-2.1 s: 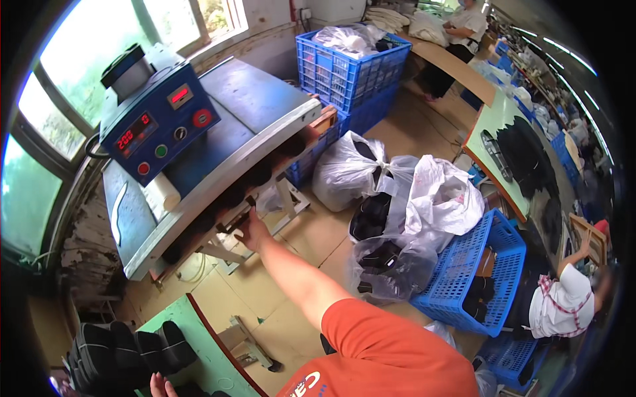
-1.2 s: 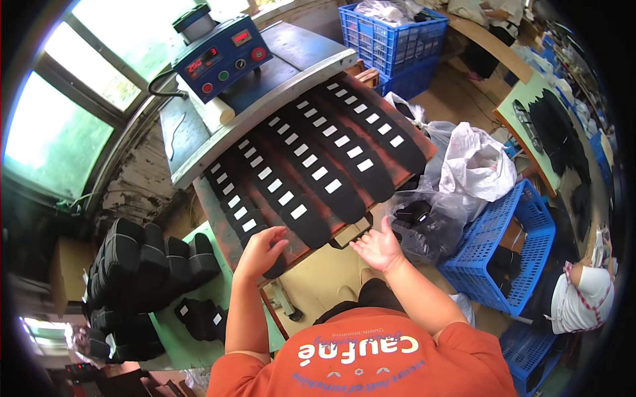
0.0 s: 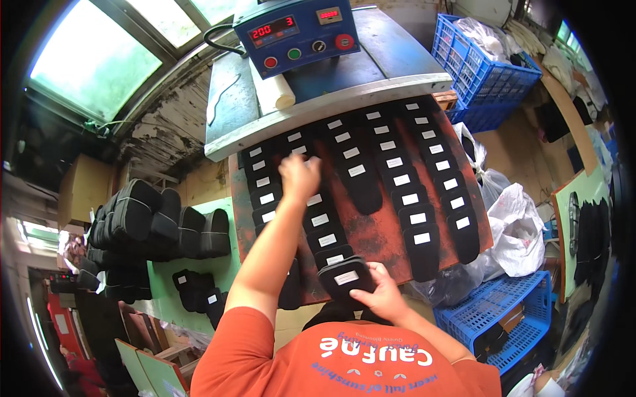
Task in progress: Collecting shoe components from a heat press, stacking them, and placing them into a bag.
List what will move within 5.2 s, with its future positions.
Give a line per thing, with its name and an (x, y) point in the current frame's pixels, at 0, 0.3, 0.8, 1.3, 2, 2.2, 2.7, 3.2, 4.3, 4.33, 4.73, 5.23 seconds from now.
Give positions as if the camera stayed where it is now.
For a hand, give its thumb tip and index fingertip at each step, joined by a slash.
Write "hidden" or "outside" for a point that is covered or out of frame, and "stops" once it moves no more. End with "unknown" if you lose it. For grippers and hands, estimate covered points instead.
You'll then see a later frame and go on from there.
batch of black labelled shoe tongues: (347, 279) (332, 248) (322, 226) (323, 250) (297, 239) (311, 248) (309, 250) (311, 258) (408, 371) (400, 376) (456, 315) (449, 257)
thin rubber band: hidden hidden hidden hidden hidden hidden (240, 289) (240, 289) (338, 317) (341, 316) (435, 313) hidden
left hand: (317, 171)/(303, 167) (311, 168)/(307, 171) (269, 174)/(261, 168) (295, 259)/(293, 233) (262, 205)/(279, 195) (284, 215)/(304, 212) (281, 239)/(302, 207) (265, 253)/(268, 241) (302, 301)/(312, 311) (306, 293)/(316, 305) (396, 326)/(408, 319) (358, 331)/(358, 326)
right hand: (352, 295)/(357, 276) (338, 262)/(351, 237) (348, 245)/(348, 217) (352, 269)/(343, 244) (330, 272)/(307, 234) (335, 276)/(326, 228) (335, 267)/(319, 217) (340, 262)/(320, 217) (384, 360)/(359, 317) (394, 365)/(373, 321) (438, 314)/(442, 291) (436, 263)/(443, 270)

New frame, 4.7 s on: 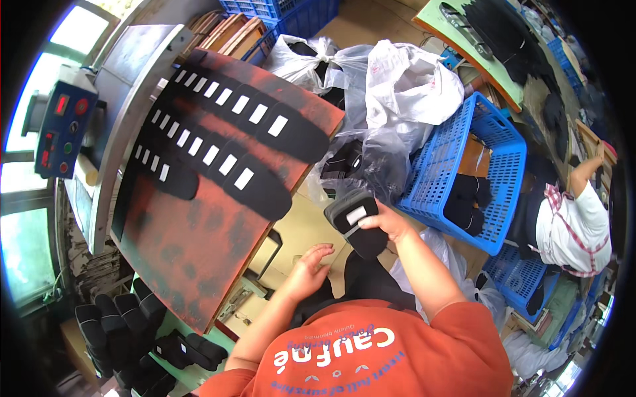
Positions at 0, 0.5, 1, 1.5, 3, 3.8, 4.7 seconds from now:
batch of black labelled shoe tongues: (358, 222) (350, 156) (334, 170) stops
batch of black labelled shoe tongues: (227, 139) (227, 139) (227, 139) (227, 139) (209, 203) (293, 149) (216, 190)
left hand: (327, 267)/(331, 253) (310, 290)/(308, 285) (233, 339)/(232, 339) (210, 347)/(218, 339) (158, 149)/(169, 153) (217, 86)/(214, 90) (164, 168)/(176, 169)
right hand: (361, 226)/(351, 198) (348, 170)/(367, 169) (302, 302)/(297, 296) (207, 347)/(211, 335) (219, 220)/(221, 197) (299, 161)/(301, 120) (242, 197)/(202, 153)

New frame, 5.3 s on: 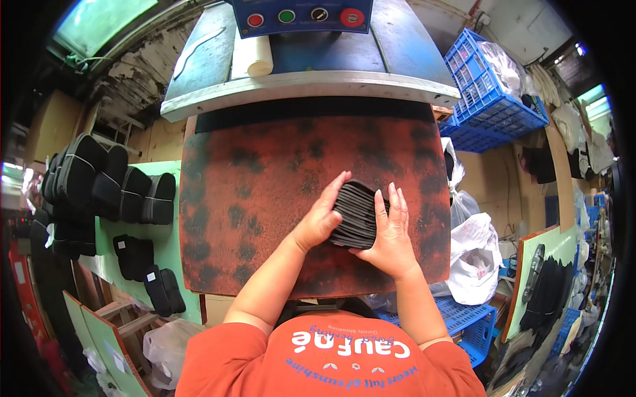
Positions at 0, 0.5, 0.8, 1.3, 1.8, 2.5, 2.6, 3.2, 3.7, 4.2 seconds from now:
batch of black labelled shoe tongues: (355, 214) (358, 221) (333, 231) (176, 276) (119, 290) (212, 351) (270, 339) (392, 290) (387, 286) (375, 282)
thin rubber band: hidden hidden (130, 300) (154, 289) (180, 301) (264, 329) (285, 333) (388, 281) hidden hidden
left hand: (339, 221)/(344, 175) (365, 244)/(355, 193) (143, 273)/(140, 271) (160, 286)/(160, 287) (136, 271)/(133, 266) (185, 337)/(209, 323) (249, 357)/(272, 347) (325, 338)/(328, 334) (289, 335)/(287, 331) (208, 319)/(205, 317)
right hand: (354, 249)/(378, 191) (366, 242)/(385, 188) (342, 249)/(356, 186) (194, 290)/(193, 248) (153, 284)/(143, 262) (248, 329)/(231, 270) (279, 323)/(280, 261) (385, 283)/(388, 277) (394, 263)/(404, 276) (309, 312)/(308, 306)

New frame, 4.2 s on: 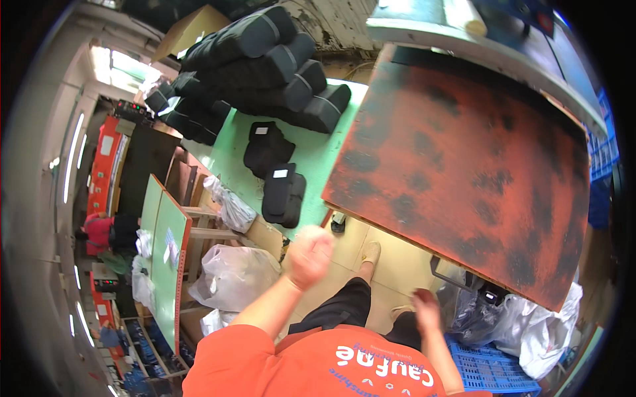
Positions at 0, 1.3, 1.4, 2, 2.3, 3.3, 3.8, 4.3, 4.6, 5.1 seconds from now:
stack of black labelled shoe tongues: (283, 195) (516, 194) (530, 203) (569, 225) (567, 230) (576, 235) (576, 242) (576, 255) (568, 251) (566, 262)
left hand: (327, 244)/(326, 240) (395, 151)/(385, 134) (461, 166)/(455, 148) (555, 188)/(553, 189) (551, 140)/(548, 141) (557, 157)/(553, 150) (556, 176)/(553, 168) (552, 195)/(551, 189) (560, 213)/(561, 201) (560, 237)/(563, 221)
right hand: (415, 296)/(415, 291) (535, 207)/(514, 184) (541, 211)/(526, 191) (571, 231)/(570, 219) (569, 241)/(568, 224) (583, 247)/(577, 228) (586, 251)/(576, 230) (586, 263)/(579, 242) (577, 257)/(576, 243) (575, 270)/(574, 256)

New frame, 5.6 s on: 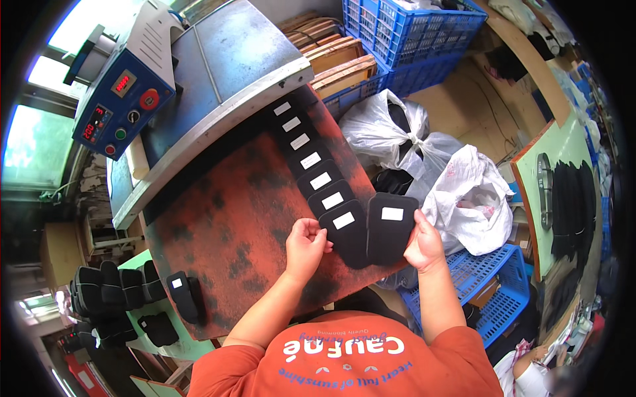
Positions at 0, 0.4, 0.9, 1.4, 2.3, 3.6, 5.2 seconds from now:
stack of black labelled shoe tongues: (390, 228) (405, 232) (367, 271) (381, 267) (332, 213) (315, 169) (315, 169)
stack of black labelled shoe tongues: (185, 297) (185, 297) (185, 297) (185, 297) (185, 297) (183, 300) (302, 213)
left hand: (322, 229)/(317, 225) (339, 243)/(335, 236) (343, 261)/(336, 252) (332, 246)/(326, 236) (313, 224)/(314, 217) (200, 293)/(193, 285) (241, 184)/(236, 183)
right hand: (415, 210)/(399, 202) (417, 221)/(411, 209) (377, 260)/(373, 249) (390, 257)/(387, 246) (356, 228)/(356, 209) (202, 292)/(203, 279) (335, 199)/(309, 196)

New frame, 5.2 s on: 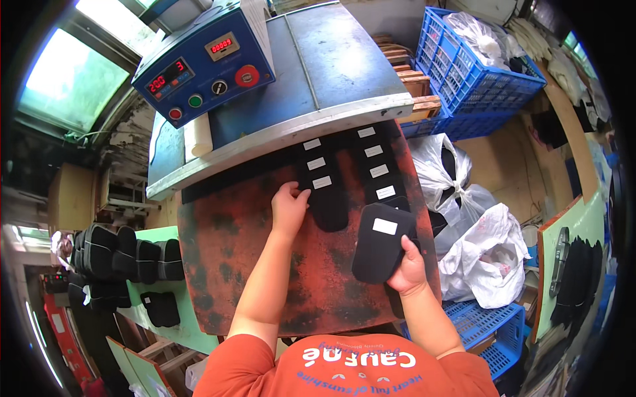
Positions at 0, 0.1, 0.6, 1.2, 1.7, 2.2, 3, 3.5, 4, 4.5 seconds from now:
stack of black labelled shoe tongues: (383, 243) (374, 245) (379, 252) (371, 273) (372, 289) (372, 306) (322, 244) stops
stack of black labelled shoe tongues: (160, 308) (160, 308) (160, 308) (160, 308) (160, 308) (160, 308) (160, 308) (169, 298) (156, 307) (211, 289)
left hand: (306, 192)/(300, 189) (337, 213)/(333, 205) (329, 219)/(324, 210) (345, 252)/(341, 239) (351, 274)/(348, 258) (350, 288)/(344, 270) (211, 281)/(199, 276) (166, 300)/(165, 299) (155, 309)/(153, 304) (214, 293)/(190, 280)
right hand: (404, 235)/(378, 225) (392, 240)/(375, 229) (395, 244)/(380, 233) (404, 252)/(377, 246) (396, 271)/(376, 266) (384, 293)/(375, 285) (322, 316)/(321, 302) outside (172, 360)/(169, 345) (222, 294)/(220, 275)

